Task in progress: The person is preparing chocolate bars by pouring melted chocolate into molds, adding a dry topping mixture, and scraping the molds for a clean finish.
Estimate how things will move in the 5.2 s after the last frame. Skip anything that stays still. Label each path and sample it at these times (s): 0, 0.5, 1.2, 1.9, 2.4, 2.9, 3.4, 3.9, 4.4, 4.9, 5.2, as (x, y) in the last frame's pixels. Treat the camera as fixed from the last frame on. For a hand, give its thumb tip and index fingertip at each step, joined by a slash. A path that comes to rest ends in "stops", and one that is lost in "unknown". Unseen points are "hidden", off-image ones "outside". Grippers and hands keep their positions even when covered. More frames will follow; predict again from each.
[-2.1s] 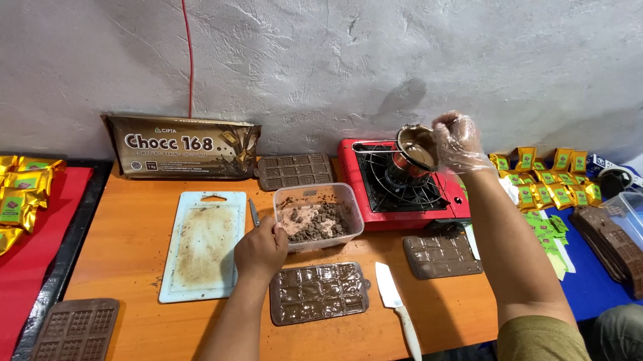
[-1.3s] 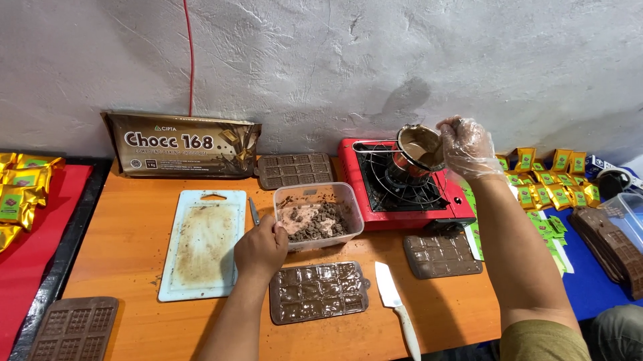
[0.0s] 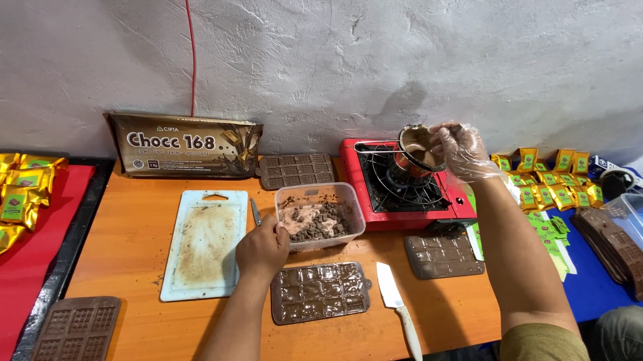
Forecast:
metal spoon: (431, 147) (434, 146) (435, 146) (428, 145) (429, 146) (428, 146) (429, 147) (434, 148) (444, 145) (447, 143) (471, 157)
right hand: (441, 130)/(431, 132) (443, 129)/(433, 132) (441, 133)/(431, 132) (437, 131)/(428, 136) (437, 136)/(425, 137) (439, 137)/(427, 139) (438, 136)/(426, 138) (437, 137)/(423, 140) (450, 135)/(438, 133) (470, 135)/(475, 134) (502, 161)/(504, 167)

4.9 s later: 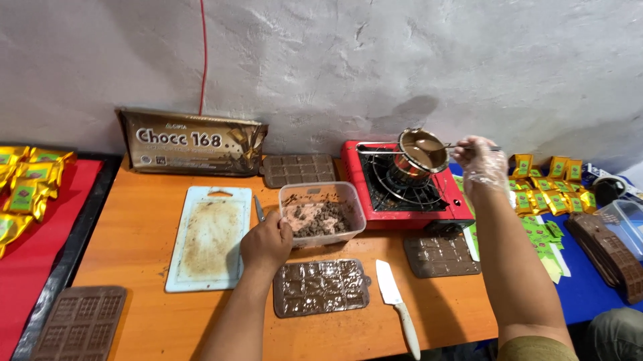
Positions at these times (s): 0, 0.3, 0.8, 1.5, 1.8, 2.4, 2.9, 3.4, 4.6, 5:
metal spoon: (447, 146) (470, 159) (392, 254) (354, 214) (339, 217) (321, 227) (318, 224) (341, 209) (449, 144) (434, 157)
right hand: (469, 139)/(474, 138) (499, 164)/(501, 169) (438, 247)/(424, 253) (366, 210)/(355, 210) (345, 213)/(335, 210) (329, 224)/(320, 226) (334, 205)/(325, 209) (369, 194)/(361, 194) (465, 138)/(454, 140) (452, 146)/(444, 147)

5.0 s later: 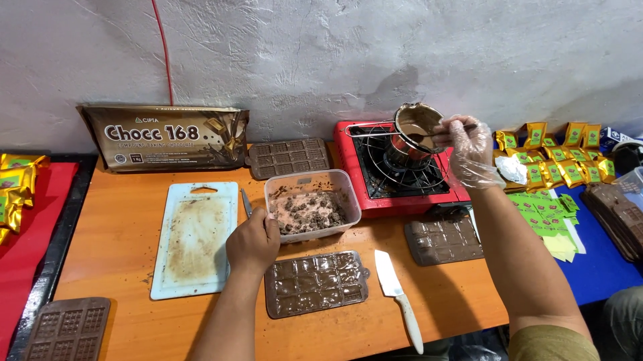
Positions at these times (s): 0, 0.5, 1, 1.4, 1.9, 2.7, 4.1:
right hand: (452, 120)/(443, 122) (444, 120)/(434, 123) (438, 117)/(432, 121) (438, 116)/(432, 120) (445, 117)/(432, 123) (443, 122)/(431, 123) (439, 127)/(426, 124)

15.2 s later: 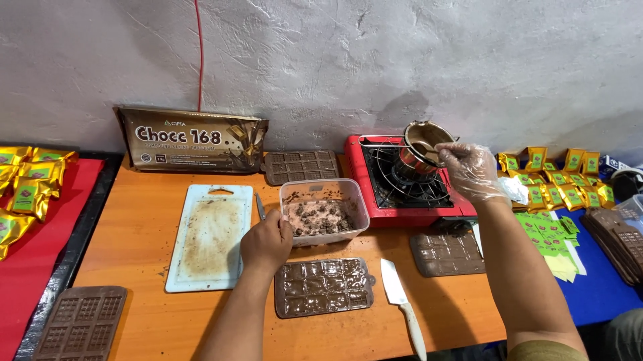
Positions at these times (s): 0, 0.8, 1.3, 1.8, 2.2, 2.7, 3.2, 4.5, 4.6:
metal spoon: (433, 150) (439, 148) (440, 148) (450, 147) (455, 140) (471, 122) (487, 113) (453, 138) (455, 141)
right hand: (444, 153)/(437, 149) (447, 146)/(444, 143) (455, 148)/(447, 145) (452, 145)/(445, 149) (471, 133)/(473, 135) (493, 134)/(487, 127) (507, 129)/(497, 124) (461, 143)/(457, 137) (461, 143)/(457, 139)

